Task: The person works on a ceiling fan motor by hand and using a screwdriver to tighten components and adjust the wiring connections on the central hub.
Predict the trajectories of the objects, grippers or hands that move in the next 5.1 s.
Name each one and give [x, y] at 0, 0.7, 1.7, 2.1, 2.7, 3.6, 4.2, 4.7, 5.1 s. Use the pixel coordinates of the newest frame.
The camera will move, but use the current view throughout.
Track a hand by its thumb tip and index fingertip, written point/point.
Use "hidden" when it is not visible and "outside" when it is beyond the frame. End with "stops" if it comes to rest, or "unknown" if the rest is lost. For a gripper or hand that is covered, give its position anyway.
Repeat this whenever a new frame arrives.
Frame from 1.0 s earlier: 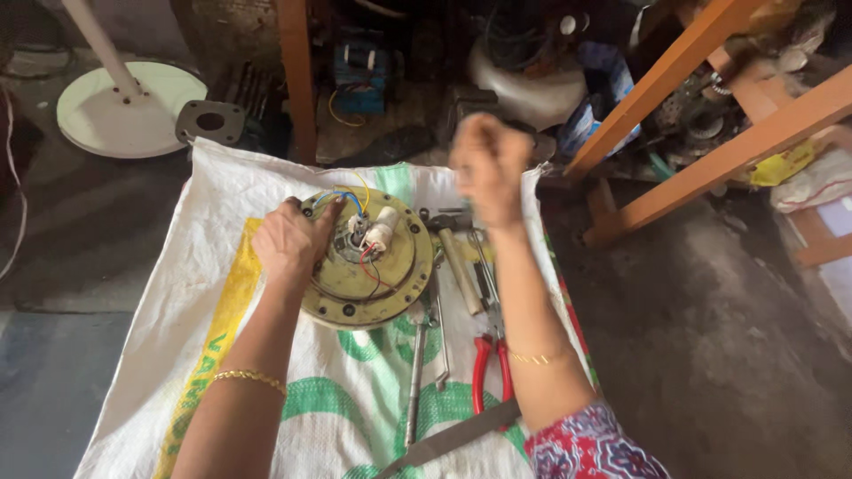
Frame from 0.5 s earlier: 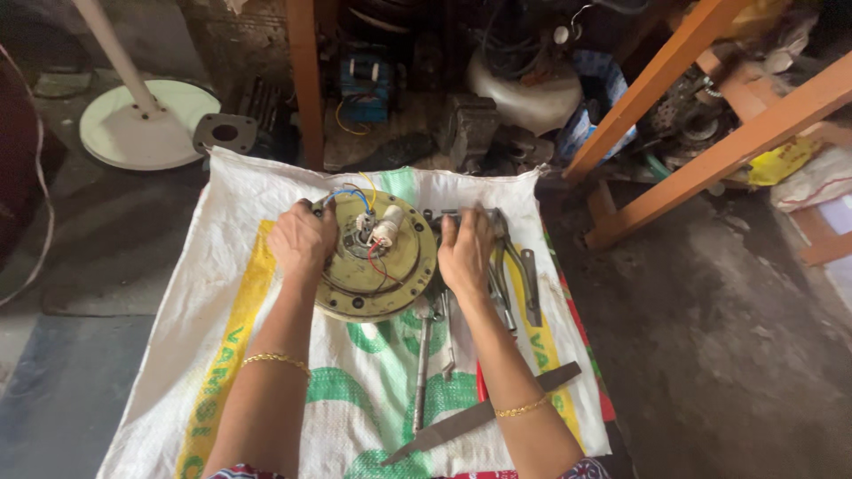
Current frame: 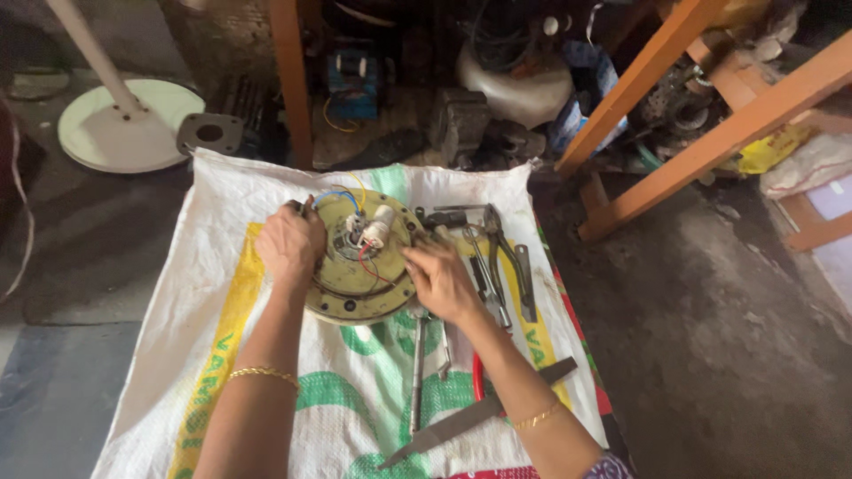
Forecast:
wooden-handled claw hammer: [446, 247] [451, 249] [445, 237] [435, 218] [376, 183] [465, 286] [371, 293] [363, 277] [395, 136]
left hand: [310, 198]/[300, 211] [313, 199]/[296, 212] [309, 201]/[294, 211] [312, 199]/[298, 213] [312, 199]/[299, 212] [311, 201]/[295, 212] [313, 208]/[319, 206] [310, 207]/[318, 207] [283, 196]/[297, 220]
right hand: [411, 260]/[400, 246] [441, 262]/[454, 241] [433, 221]/[438, 238] [428, 203]/[435, 223] [365, 179]/[382, 186] [455, 277]/[469, 291] [355, 288]/[371, 300] [352, 276]/[362, 292] [385, 125]/[395, 146]

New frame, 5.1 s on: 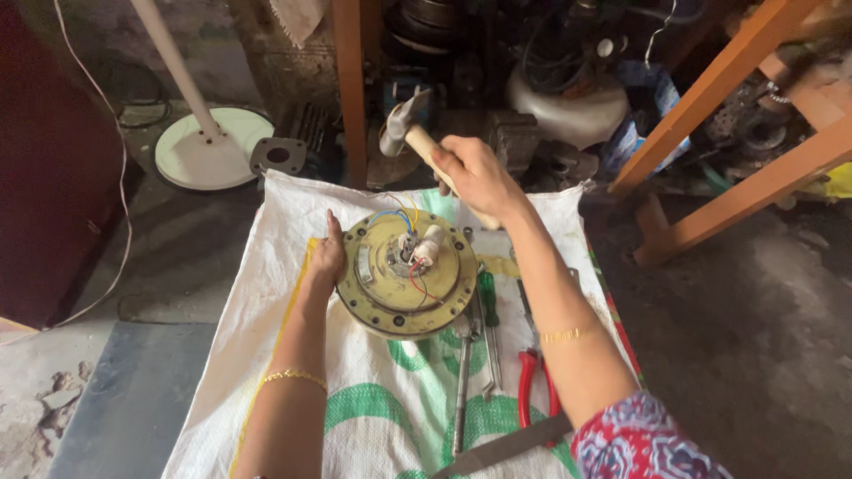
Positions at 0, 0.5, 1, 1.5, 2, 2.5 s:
wooden-handled claw hammer: [441, 164] [408, 200] [495, 224] [493, 268] stops
green-handled screwdriver: [490, 319] [490, 319] [490, 319] [490, 319] [493, 298] [505, 297]
left hand: [332, 217]/[343, 239] [328, 220]/[341, 241] [337, 222]/[327, 244] [373, 224]/[343, 231] stops
right hand: [431, 153]/[439, 172] [399, 195]/[410, 201] [489, 227]/[500, 225] [482, 253]/[492, 248] [481, 293]/[491, 281] [505, 272]/[517, 264]

